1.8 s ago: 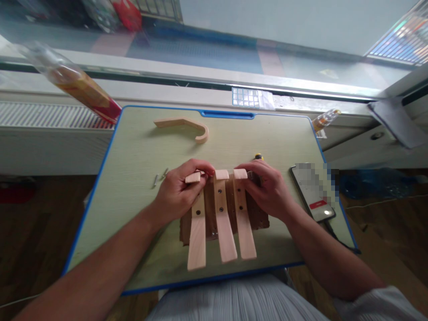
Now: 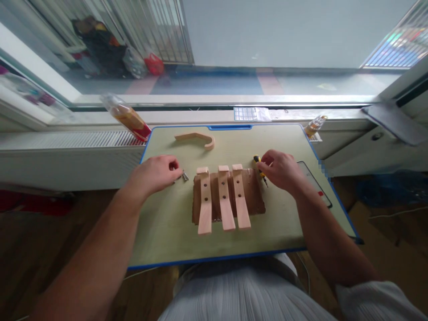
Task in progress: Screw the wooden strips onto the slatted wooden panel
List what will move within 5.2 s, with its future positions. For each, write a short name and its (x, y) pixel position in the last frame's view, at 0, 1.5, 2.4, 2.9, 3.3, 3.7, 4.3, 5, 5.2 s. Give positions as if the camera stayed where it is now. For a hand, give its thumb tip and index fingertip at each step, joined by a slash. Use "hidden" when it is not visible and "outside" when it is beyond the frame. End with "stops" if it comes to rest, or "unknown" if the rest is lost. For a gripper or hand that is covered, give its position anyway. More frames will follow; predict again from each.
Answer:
yellow and black screwdriver: (261, 170) (261, 170) (261, 170) (261, 170) (261, 170) (261, 170) (267, 159) (251, 165) (250, 166)
small metal screw: hidden (237, 167) hidden hidden hidden (238, 182) hidden hidden hidden
left hand: (181, 174)/(177, 172) (235, 169)/(233, 171) (236, 193)/(234, 180) (235, 192)/(230, 181) (234, 193)/(229, 181) (235, 191)/(231, 182) (237, 183)/(237, 182) stops
right hand: (260, 164)/(262, 166) (240, 172)/(243, 168) (242, 183)/(238, 184) (240, 182)/(236, 186) (240, 182)/(236, 185) (253, 176)/(252, 174) (265, 159)/(269, 165) (250, 169)/(250, 166) (248, 172)/(248, 168)

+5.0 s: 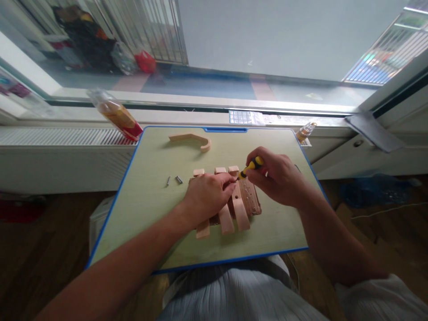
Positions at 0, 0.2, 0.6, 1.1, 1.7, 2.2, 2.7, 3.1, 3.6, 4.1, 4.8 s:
yellow and black screwdriver: (249, 168) (248, 168) (244, 167) (242, 167) (245, 167) (244, 164) (241, 162) (242, 165) (240, 168) (241, 170) (237, 166)
right hand: (249, 171)/(249, 168) (247, 174)/(247, 170) (243, 175)/(243, 171) (241, 175)/(240, 172) (246, 175)/(242, 169) (237, 170)/(236, 163) (239, 168)/(236, 163) (237, 171)/(238, 168) (238, 172)/(236, 173) (244, 174)/(239, 173) (238, 174)/(237, 171)

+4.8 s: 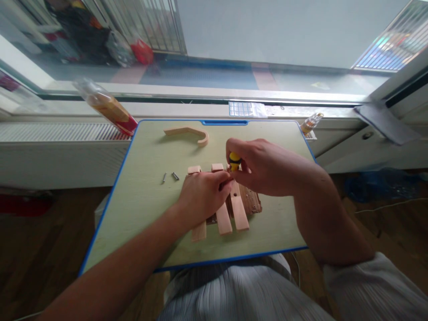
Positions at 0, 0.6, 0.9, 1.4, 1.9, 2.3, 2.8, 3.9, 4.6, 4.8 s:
left hand: (229, 182)/(229, 184) (228, 182)/(230, 182) (233, 183)/(230, 184) (235, 189)/(227, 186) (234, 190)/(228, 185) stops
right hand: (236, 171)/(234, 168) (238, 170)/(236, 166) (242, 169)/(237, 169) (246, 174)/(235, 170) (240, 168)/(235, 165) (240, 166)/(232, 162) (244, 170)/(232, 166) (236, 169)/(227, 159) (238, 169)/(232, 166) (236, 165)/(233, 163)

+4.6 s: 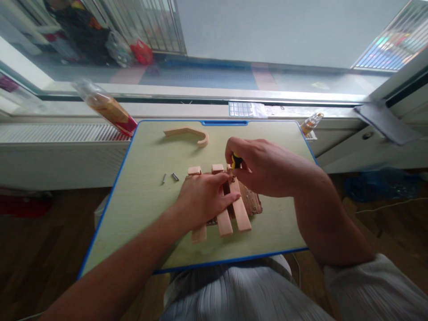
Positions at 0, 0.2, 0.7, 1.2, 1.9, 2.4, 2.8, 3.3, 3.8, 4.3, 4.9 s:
right hand: (238, 169)/(233, 167) (237, 166)/(233, 164) (239, 170)/(230, 164) (233, 174)/(230, 166) (235, 166)/(235, 163) (242, 170)/(237, 166) (235, 166)/(240, 162) (238, 170)/(231, 167) (235, 170)/(236, 167) (231, 167)/(228, 163) (235, 172)/(235, 171)

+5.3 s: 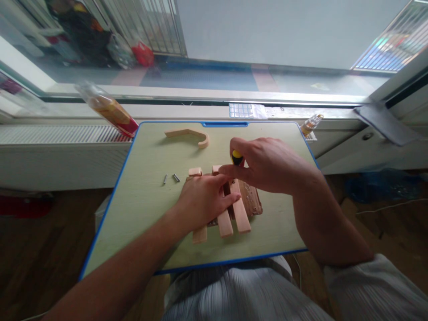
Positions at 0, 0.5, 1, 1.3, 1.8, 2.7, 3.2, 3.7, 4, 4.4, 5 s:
yellow and black screwdriver: (237, 159) (236, 163) (237, 168) (233, 166) (236, 166) (236, 165) (238, 163) (241, 163) (239, 165) stops
right hand: (227, 169)/(238, 164) (234, 171)/(234, 169) (232, 176)/(232, 171) (235, 174)/(233, 175) (234, 175)/(233, 171) (238, 173)/(236, 171) (231, 174)/(236, 166) (234, 169)/(242, 167) (230, 175)/(234, 167) (232, 169)/(233, 169) (237, 173)/(236, 170)

